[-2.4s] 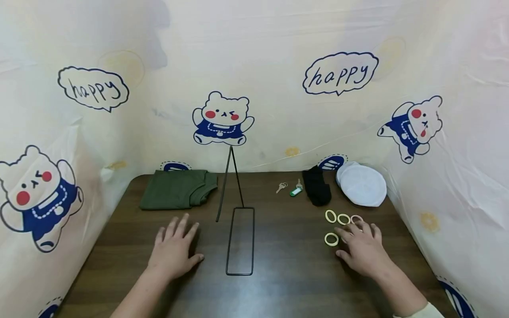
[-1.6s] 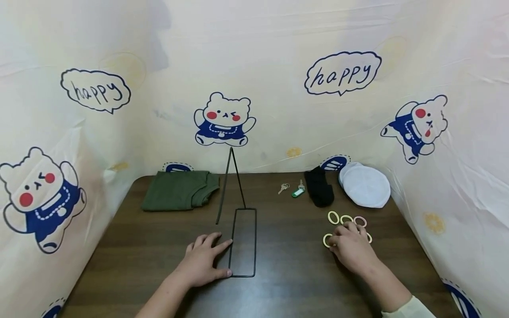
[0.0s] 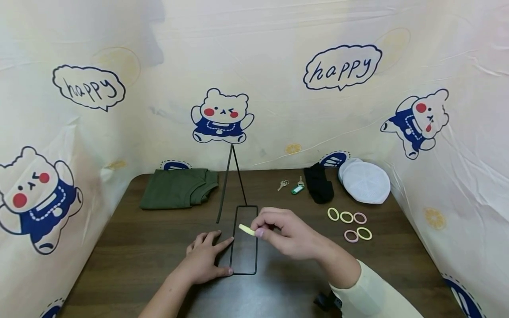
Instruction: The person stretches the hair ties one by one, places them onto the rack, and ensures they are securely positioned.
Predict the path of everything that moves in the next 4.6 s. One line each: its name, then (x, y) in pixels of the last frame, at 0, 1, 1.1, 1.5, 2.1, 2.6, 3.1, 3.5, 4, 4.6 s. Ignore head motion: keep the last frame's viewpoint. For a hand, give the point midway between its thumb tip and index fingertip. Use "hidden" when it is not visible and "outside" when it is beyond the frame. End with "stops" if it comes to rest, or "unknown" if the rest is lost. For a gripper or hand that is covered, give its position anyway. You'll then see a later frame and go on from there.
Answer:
yellow hair tie: (247, 230) (224, 216) (227, 207) (232, 192) (239, 165) (237, 156) (237, 149) stops
right hand: (246, 235) (223, 220) (224, 212) (225, 197) (228, 169) (229, 159) (241, 165) (254, 176) (284, 189) (306, 198)

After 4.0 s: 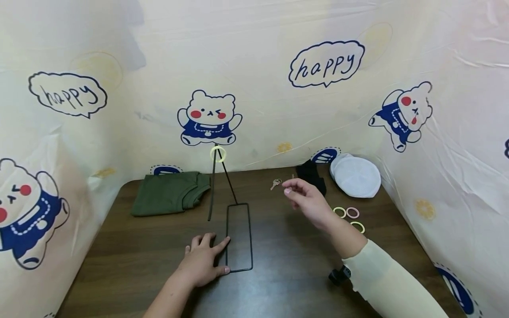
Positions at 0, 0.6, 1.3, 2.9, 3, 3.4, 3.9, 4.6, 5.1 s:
yellow hair tie: (325, 210) (325, 210) (325, 210) (310, 203) (306, 203) (291, 203) (272, 205) (245, 208) (221, 216)
right hand: (275, 189) (297, 196) (314, 205) (305, 209) (302, 208) (289, 209) (271, 213) (244, 216) (224, 223)

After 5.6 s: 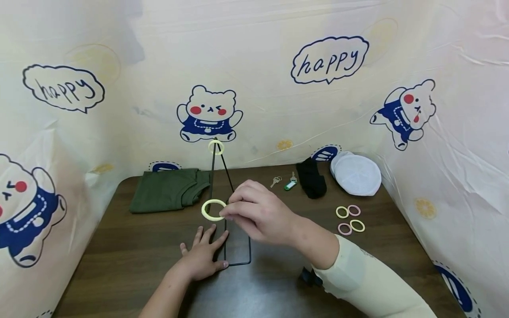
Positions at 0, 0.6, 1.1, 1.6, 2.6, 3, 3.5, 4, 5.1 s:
yellow hair tie: (214, 209) (214, 188) (217, 175) (216, 159) (215, 151) stops
right hand: (216, 217) (214, 196) (214, 182) (212, 168) (224, 172) (238, 179) (256, 191) (277, 204) (316, 218)

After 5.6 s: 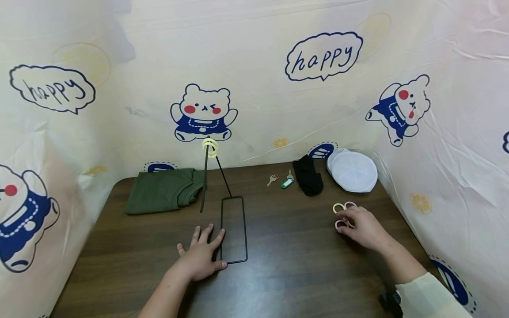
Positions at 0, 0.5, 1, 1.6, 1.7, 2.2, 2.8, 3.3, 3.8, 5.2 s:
pink hair tie: (341, 225) (341, 225) (339, 224) (328, 222) (324, 222) (300, 222) (271, 228) (252, 223) (224, 219) (206, 180)
right hand: (330, 222) (335, 226) (333, 227) (321, 225) (317, 224) (293, 224) (262, 228) (242, 225) (218, 220) (198, 181)

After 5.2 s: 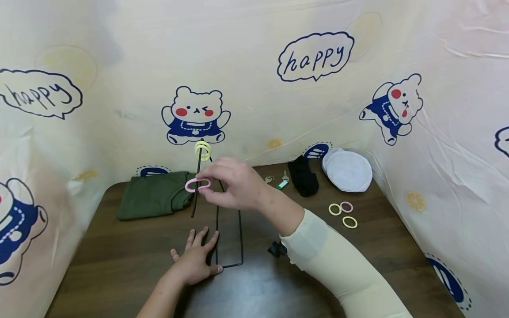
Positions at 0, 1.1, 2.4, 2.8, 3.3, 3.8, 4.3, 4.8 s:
pink hair tie: (197, 185) (201, 156) stops
right hand: (190, 186) (196, 157) (238, 188) (254, 194) (277, 204) (294, 212) (310, 215) (326, 220)

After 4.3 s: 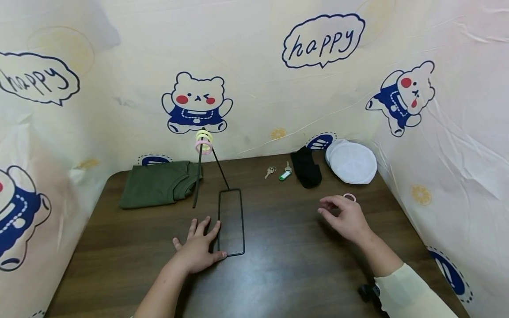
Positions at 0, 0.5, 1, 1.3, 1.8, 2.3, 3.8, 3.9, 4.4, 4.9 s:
yellow hair tie: (353, 215) (353, 215) (353, 215) (352, 213) (352, 213) (351, 215) (307, 206) (302, 206) (284, 209) (267, 209)
right hand: (313, 207) (328, 213) (342, 214) (346, 212) (344, 215) (343, 216) (300, 209) (297, 209) (278, 212) (261, 214)

